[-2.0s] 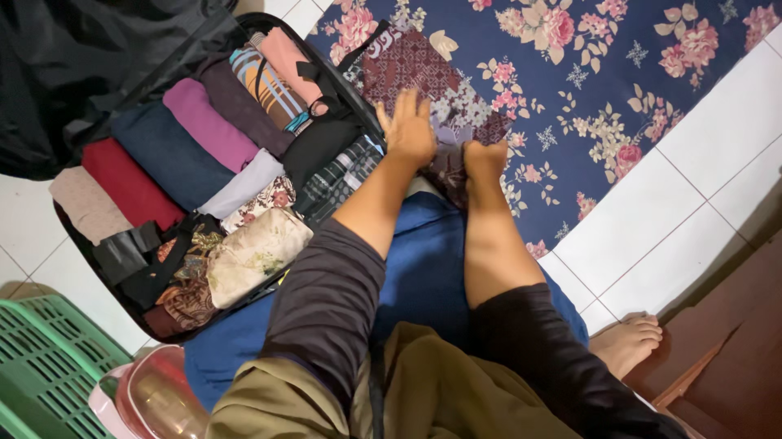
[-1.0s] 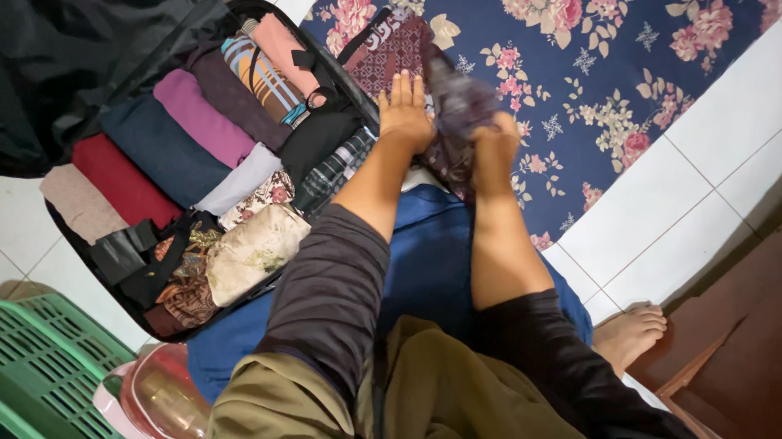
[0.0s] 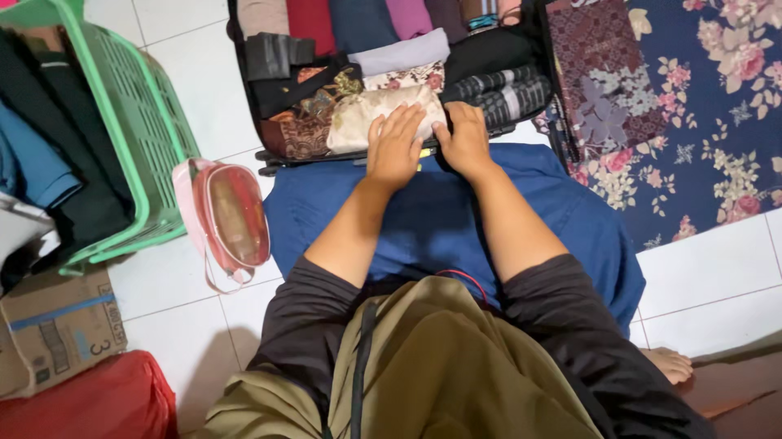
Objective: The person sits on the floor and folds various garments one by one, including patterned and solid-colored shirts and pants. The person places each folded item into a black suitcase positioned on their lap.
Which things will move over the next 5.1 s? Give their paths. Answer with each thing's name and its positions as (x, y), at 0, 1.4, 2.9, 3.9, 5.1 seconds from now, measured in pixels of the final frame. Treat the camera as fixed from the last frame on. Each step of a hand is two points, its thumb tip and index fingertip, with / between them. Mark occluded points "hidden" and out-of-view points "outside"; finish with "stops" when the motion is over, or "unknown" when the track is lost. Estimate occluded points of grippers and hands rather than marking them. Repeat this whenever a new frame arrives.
black and grey patterned cloth: (499, 95) (467, 76) (419, 141) (437, 97) (408, 140)
left hand: (420, 143)/(423, 110) (425, 147)/(438, 135) (383, 167)/(369, 128) (328, 131)/(398, 99) (435, 204)/(433, 179)
right hand: (436, 121)/(443, 103) (470, 127)/(487, 125) (446, 144)/(453, 134) (469, 165)/(492, 100) (457, 173)/(464, 135)

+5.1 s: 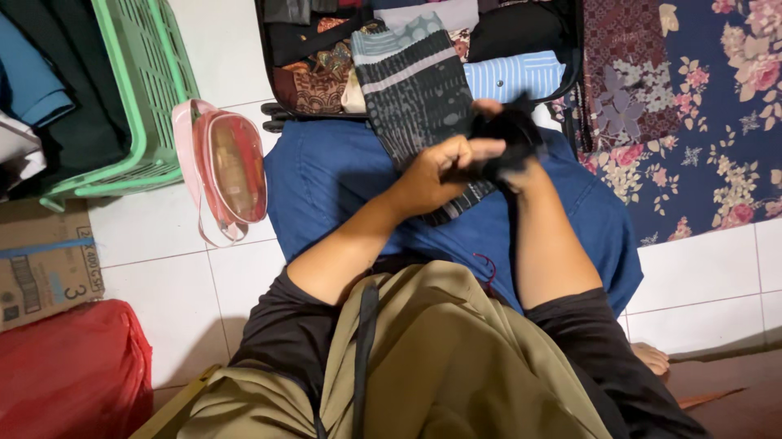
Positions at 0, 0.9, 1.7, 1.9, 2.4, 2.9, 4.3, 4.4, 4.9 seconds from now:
black and grey patterned cloth: (434, 116) (416, 106) (419, 106) (427, 109) (411, 98) (467, 122) (660, 14) (656, 18) (650, 27)
left hand: (461, 183)/(463, 158) (400, 128)/(375, 91) (416, 149)/(376, 124) (403, 142)/(378, 119) (403, 143)/(381, 114) (429, 134)/(385, 113) (631, 13)/outside (627, 22)/outside (635, 13)/outside
right hand: (475, 155)/(486, 118) (445, 99)/(458, 66) (462, 136)/(464, 131) (504, 123)/(482, 120) (456, 163)/(429, 174) (501, 168)/(501, 147) (669, 86)/(665, 101) (660, 92)/(667, 105) (655, 107)/(675, 107)

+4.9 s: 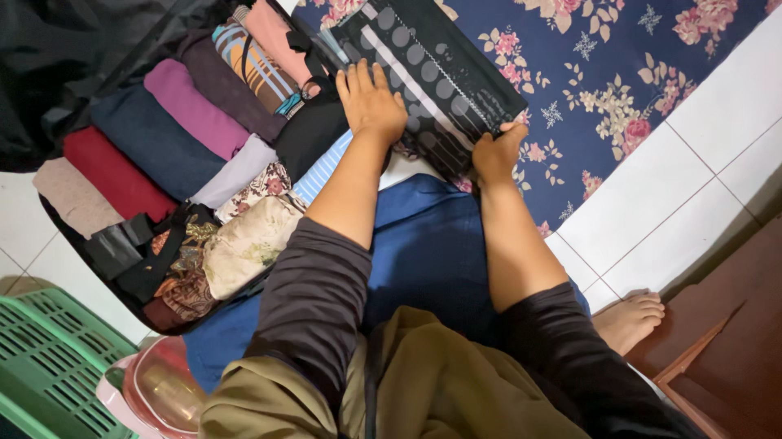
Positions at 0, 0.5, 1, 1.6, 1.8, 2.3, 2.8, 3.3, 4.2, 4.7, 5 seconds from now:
pale lavender cloth: (235, 172) (235, 172) (235, 172) (235, 172) (256, 161) (231, 185) (258, 240) (258, 274) (286, 233) (290, 243) (275, 265)
left hand: (398, 92)/(373, 64) (399, 139)/(380, 99) (328, 224)/(323, 191) (298, 237)/(248, 196) (299, 236)/(259, 198) (302, 239)/(260, 202) (278, 294)/(262, 272) (253, 312)/(259, 283) (247, 310)/(232, 276) (250, 299)/(216, 291) (232, 322)/(218, 322)
right hand: (490, 134)/(506, 126) (430, 146)/(451, 107) (363, 158)/(359, 150) (262, 158)/(261, 131) (261, 168)/(268, 133) (251, 200)/(249, 195) (282, 300)/(294, 267) (266, 317)/(264, 295) (306, 261)/(302, 223) (307, 258)/(300, 239) (291, 286)/(273, 254)

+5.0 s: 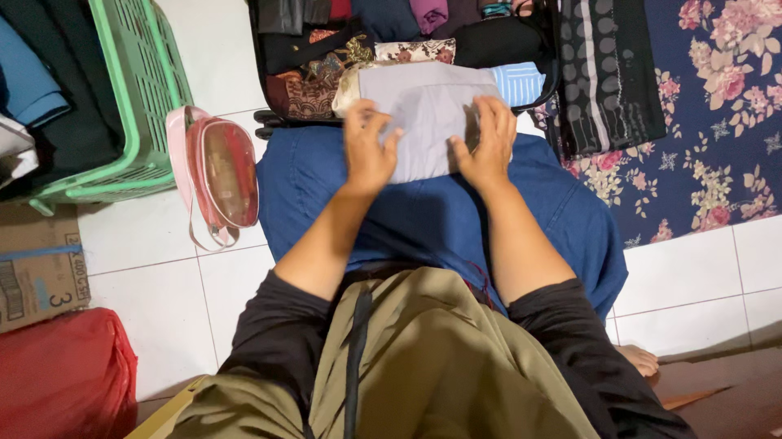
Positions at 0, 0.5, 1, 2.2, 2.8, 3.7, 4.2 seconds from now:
pale lavender cloth: (428, 122) (430, 123) (437, 117) (443, 123) (446, 49) (423, 87) (493, 111)
left hand: (396, 133)/(389, 123) (374, 152)/(376, 147) (358, 97)/(366, 84) (370, 131)/(368, 109) (351, 62)/(362, 52) (445, 135)/(454, 116) (432, 98)/(437, 80)
right hand: (454, 139)/(475, 99) (502, 182)/(520, 174) (524, 126)/(515, 116) (508, 145)/(513, 124) (519, 109)/(505, 92) (501, 124)/(480, 136) (539, 147)/(541, 109)

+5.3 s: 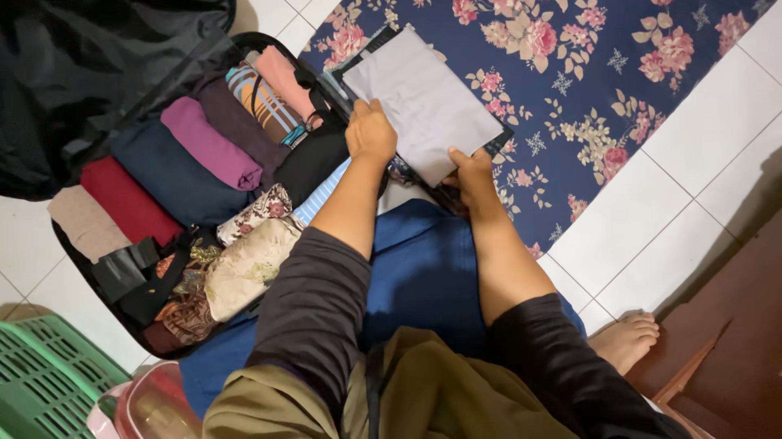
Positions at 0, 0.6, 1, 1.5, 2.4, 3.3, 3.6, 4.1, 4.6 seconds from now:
cream cloth with maroon flowers: (255, 213) (255, 213) (255, 213) (255, 213) (258, 205) (284, 250) (302, 258) (301, 255) (308, 251)
left hand: (380, 120)/(377, 109) (398, 126)/(391, 102) (403, 159)/(401, 126) (303, 261)/(273, 229) (287, 277)/(246, 240) (280, 282)/(286, 265) (279, 289)/(300, 272) (281, 293)/(270, 270) (286, 304)/(288, 274)
right hand: (453, 149)/(456, 147) (472, 149)/(506, 126) (426, 157)/(436, 127) (345, 211)/(343, 198) (271, 211)/(281, 200) (308, 278)/(314, 261) (298, 281)/(296, 257) (313, 283)/(298, 246) (301, 280)/(299, 261)

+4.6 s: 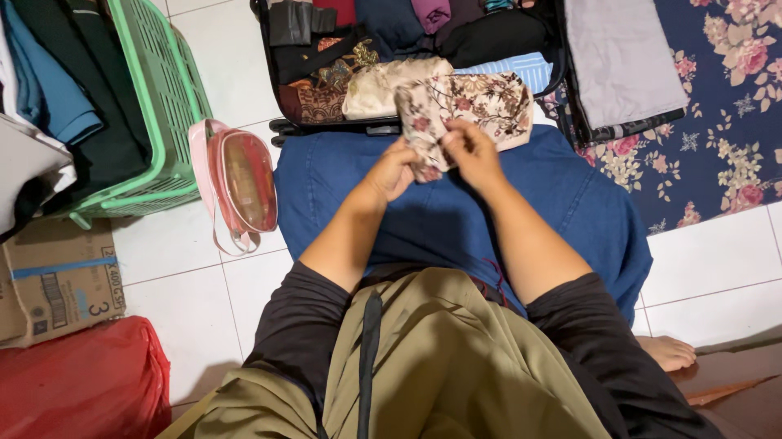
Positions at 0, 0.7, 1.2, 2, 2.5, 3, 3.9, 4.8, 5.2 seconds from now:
cream cloth with maroon flowers: (462, 118) (440, 145) (419, 103) (486, 98) (633, 41) (648, 9) stops
left hand: (418, 154)/(428, 131) (411, 141)/(442, 119) (414, 126)/(424, 107) (441, 83)/(453, 63) (597, 12)/outside (612, 9)/outside (617, 52)/(627, 14) (450, 103)/(465, 75) (442, 77)/(434, 43)
right hand: (445, 139)/(450, 122) (435, 219)/(424, 207) (471, 146)/(475, 128) (520, 132)/(526, 92) (645, 116)/(669, 93) (645, 81)/(656, 74) (610, 65)/(639, 39) (470, 88)/(474, 71) (466, 71)/(469, 68)

